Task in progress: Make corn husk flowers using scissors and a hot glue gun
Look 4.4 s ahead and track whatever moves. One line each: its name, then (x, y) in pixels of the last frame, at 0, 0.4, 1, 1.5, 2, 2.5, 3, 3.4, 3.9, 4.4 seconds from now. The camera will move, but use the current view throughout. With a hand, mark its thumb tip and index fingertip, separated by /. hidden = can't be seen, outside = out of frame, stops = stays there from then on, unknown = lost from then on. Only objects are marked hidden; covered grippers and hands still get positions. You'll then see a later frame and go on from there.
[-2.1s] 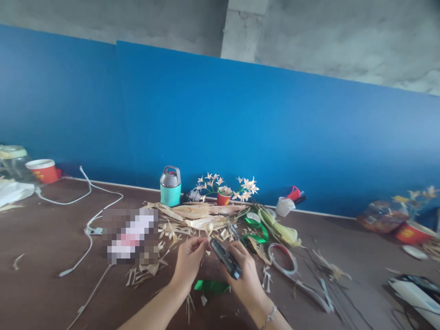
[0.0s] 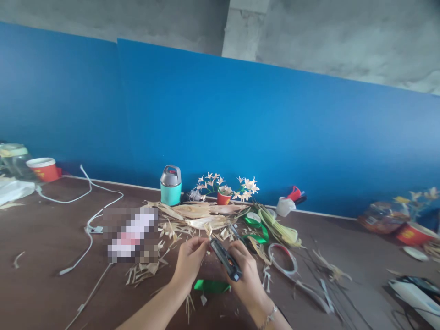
black hot glue gun: (226, 259) (227, 259) (227, 261) (227, 261) (227, 260) (228, 260) (233, 254) (257, 249) (278, 266) (284, 270)
corn husk flower: (209, 232) (209, 232) (209, 233) (210, 233) (210, 233) (210, 233) (212, 233) (222, 240) stops
left hand: (210, 239)/(211, 247) (211, 240)/(212, 249) (211, 240)/(212, 249) (210, 240)/(212, 248) (210, 239)/(212, 248) (210, 239)/(212, 246) (211, 239)/(214, 247) (217, 248)/(219, 256) (218, 249)/(220, 257) (216, 251)/(214, 260)
right hand: (230, 264)/(225, 264) (231, 266)/(227, 265) (231, 266)/(227, 266) (232, 266)/(227, 265) (232, 265)/(226, 263) (233, 267)/(228, 264) (230, 257)/(228, 258) (258, 257)/(257, 250) (281, 274)/(276, 262) (231, 249)/(223, 242)

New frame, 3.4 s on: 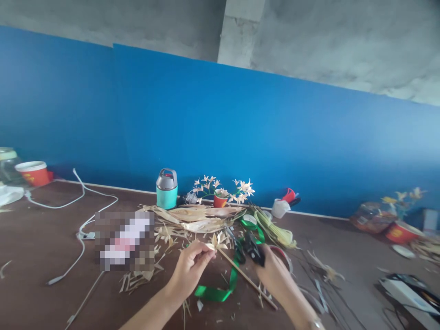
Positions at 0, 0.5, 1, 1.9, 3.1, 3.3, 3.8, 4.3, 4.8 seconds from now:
black hot glue gun: (253, 251) (274, 268) (277, 271) stops
corn husk flower: (218, 243) (218, 244) (217, 246) (217, 247) (195, 224) (197, 226) (193, 223) (192, 224) (190, 222)
left hand: (213, 251)/(214, 260) (213, 253)/(216, 260) (212, 254)/(210, 264) (212, 254)/(213, 262) (197, 232)/(198, 236) (199, 234)/(200, 240) (197, 231)/(197, 237) (197, 232)/(196, 237) (195, 230)/(193, 231)
right hand: (253, 260)/(253, 253) (276, 275)/(272, 263) (227, 252)/(218, 245) (221, 248)/(223, 255) (203, 247)/(206, 239) (203, 249)/(206, 243) (206, 245)/(203, 243) (203, 245)/(202, 248) (212, 230)/(210, 235)

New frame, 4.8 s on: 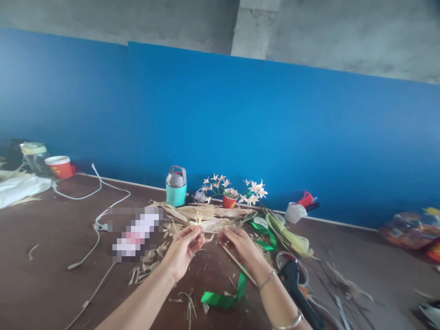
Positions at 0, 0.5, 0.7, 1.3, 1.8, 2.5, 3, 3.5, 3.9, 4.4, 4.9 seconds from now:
corn husk flower: (198, 221) (202, 225) (206, 226) (200, 223) (205, 226) (209, 233) (210, 234) (210, 235) (210, 235) (207, 227) (208, 230)
left hand: (203, 230)/(201, 231) (206, 232)/(204, 235) (207, 233)/(206, 236) (205, 230)/(204, 235) (207, 232)/(207, 239) (211, 237)/(208, 246) (212, 239)/(209, 247) (213, 240)/(209, 247) (213, 240)/(210, 247) (205, 234)/(207, 239) (203, 238)/(209, 238)
right hand: (221, 231)/(219, 236) (213, 239)/(214, 242) (215, 239)/(217, 241) (216, 242)/(210, 238) (215, 232)/(216, 238) (218, 233)/(213, 235) (219, 235)/(214, 235) (219, 234)/(214, 236) (219, 234)/(215, 236) (224, 232)/(219, 227) (215, 235)/(217, 244)

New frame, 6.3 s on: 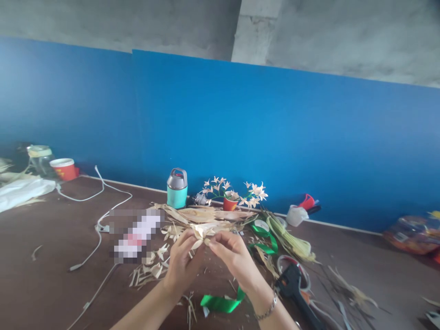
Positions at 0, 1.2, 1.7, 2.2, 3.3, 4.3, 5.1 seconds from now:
corn husk flower: (203, 238) (213, 255) (213, 256) (213, 256) (215, 259) (213, 255) (214, 260)
left hand: (202, 244)/(206, 246) (214, 259)/(223, 261) (213, 259)/(218, 267) (214, 262)/(220, 268) (217, 262)/(223, 271) (219, 260)/(224, 266) (217, 262)/(221, 272)
right hand: (209, 242)/(215, 254) (221, 249)/(218, 256) (220, 250)/(217, 257) (220, 251)/(217, 256) (219, 250)/(222, 257) (220, 246)/(216, 247) (218, 250)/(219, 256)

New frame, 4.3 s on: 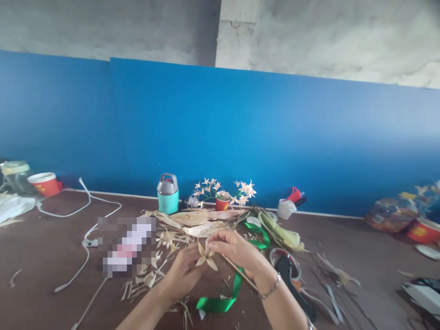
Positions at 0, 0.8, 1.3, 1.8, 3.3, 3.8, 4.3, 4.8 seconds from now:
corn husk flower: (206, 256) (207, 261) (207, 261) (201, 247) stops
left hand: (211, 260)/(217, 266) (210, 263)/(214, 272) (210, 263)/(216, 272) (202, 252)/(210, 254) (198, 246)/(199, 249) (200, 247)/(200, 251) stops
right hand: (211, 247)/(208, 248) (210, 250)/(212, 256) (209, 251)/(212, 256) unknown

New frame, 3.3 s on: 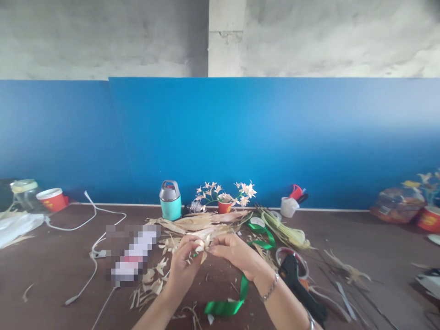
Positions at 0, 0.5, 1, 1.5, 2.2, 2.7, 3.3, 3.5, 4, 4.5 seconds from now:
left hand: (202, 249)/(203, 253) (204, 251)/(204, 255) (205, 250)/(204, 257) (205, 251)/(204, 256) (210, 252)/(206, 261) (212, 254)/(209, 261) (209, 256)/(205, 262) (210, 255)/(206, 261) (211, 254)/(211, 253) (207, 248)/(206, 248)
right hand: (210, 251)/(214, 256) (211, 253)/(214, 257) (210, 253)/(214, 257) (209, 253)/(214, 257) (212, 243)/(214, 250) (212, 243)/(213, 253) (212, 236)/(211, 252) (211, 239)/(210, 251) (213, 241)/(213, 246) (214, 238)/(215, 239)

